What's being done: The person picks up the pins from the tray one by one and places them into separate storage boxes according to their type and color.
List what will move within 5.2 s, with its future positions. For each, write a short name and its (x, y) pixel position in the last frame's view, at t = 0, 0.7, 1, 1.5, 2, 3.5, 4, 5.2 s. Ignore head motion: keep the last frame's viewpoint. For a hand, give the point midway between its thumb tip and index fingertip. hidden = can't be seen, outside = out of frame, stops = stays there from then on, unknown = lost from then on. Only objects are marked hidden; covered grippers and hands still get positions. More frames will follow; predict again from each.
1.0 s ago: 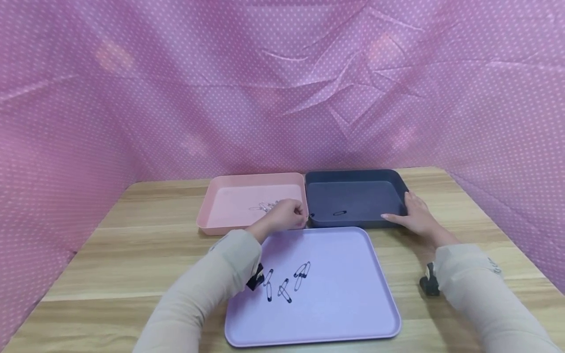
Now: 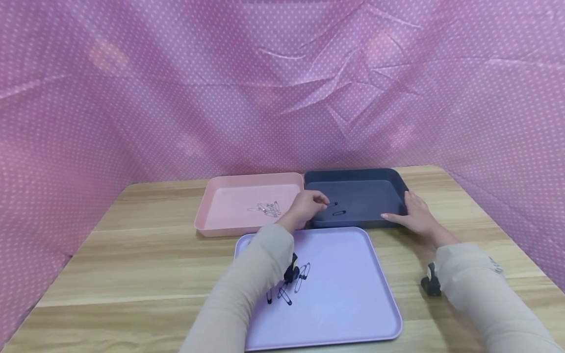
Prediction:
black safety pin: (331, 205) (341, 209) (341, 211) stops
left hand: (324, 205) (333, 208) (333, 209) (332, 207) (328, 209) (323, 213) (306, 229) (260, 273)

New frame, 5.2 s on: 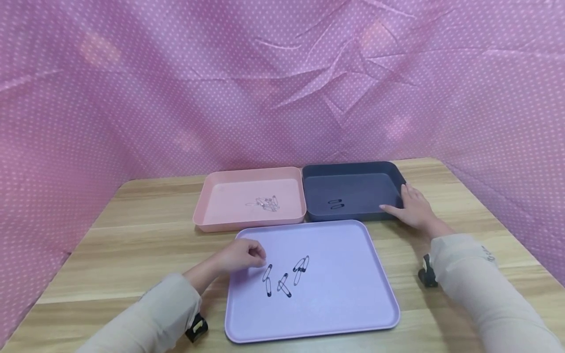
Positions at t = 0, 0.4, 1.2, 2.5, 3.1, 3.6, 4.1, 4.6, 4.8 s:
black safety pin: (267, 273) (266, 272) (267, 270) (291, 222) (307, 207) (321, 198) (333, 195) (340, 195) (340, 196)
left hand: (262, 261) (261, 270) (260, 267) (285, 225) (301, 209) (315, 200) (327, 196) (332, 195) (332, 196)

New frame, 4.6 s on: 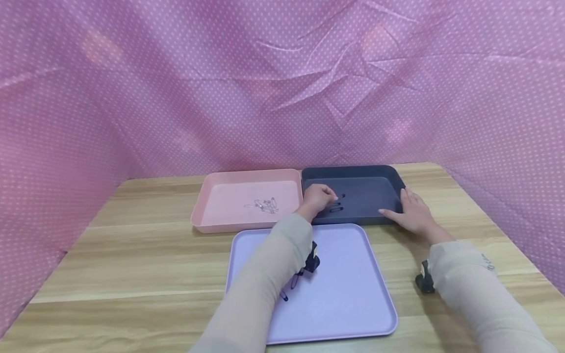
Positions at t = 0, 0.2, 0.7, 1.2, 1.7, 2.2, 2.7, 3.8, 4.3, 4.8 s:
left hand: (332, 198) (332, 199) (326, 202) (324, 201) (322, 199) (325, 201) (319, 205) (287, 239) (273, 258) (268, 275)

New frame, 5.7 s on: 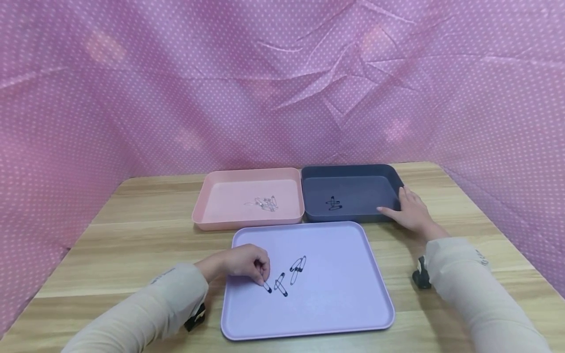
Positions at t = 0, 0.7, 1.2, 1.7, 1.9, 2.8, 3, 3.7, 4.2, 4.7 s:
black safety pin: (266, 285) (274, 257) (307, 220) (321, 202) (324, 199) (337, 194) (336, 195) (337, 197) stops
left hand: (261, 281) (269, 254) (298, 219) (311, 200) (315, 198) (328, 193) stops

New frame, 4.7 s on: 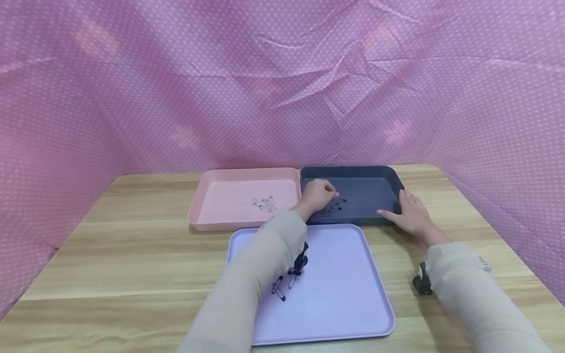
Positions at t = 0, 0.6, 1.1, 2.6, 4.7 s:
black safety pin: (277, 285) (277, 285) (277, 285) (277, 285) (289, 234)
left hand: (333, 194) (318, 205) (303, 222) (277, 270) (285, 234)

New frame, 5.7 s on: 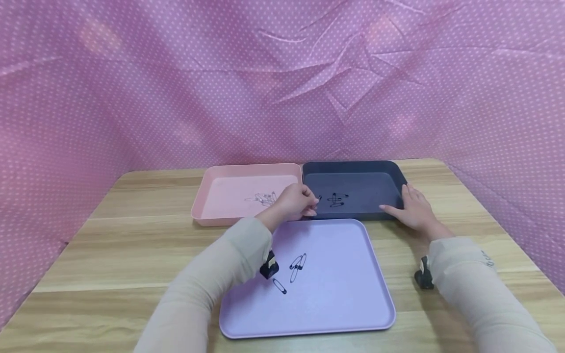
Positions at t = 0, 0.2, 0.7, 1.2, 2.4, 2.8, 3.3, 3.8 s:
black safety pin: (317, 201) (323, 197) (331, 190) (338, 192) (342, 198) hidden hidden hidden
left hand: (313, 202) (317, 198) (324, 189) (332, 194) (337, 195) (331, 198) (322, 206) (307, 219)

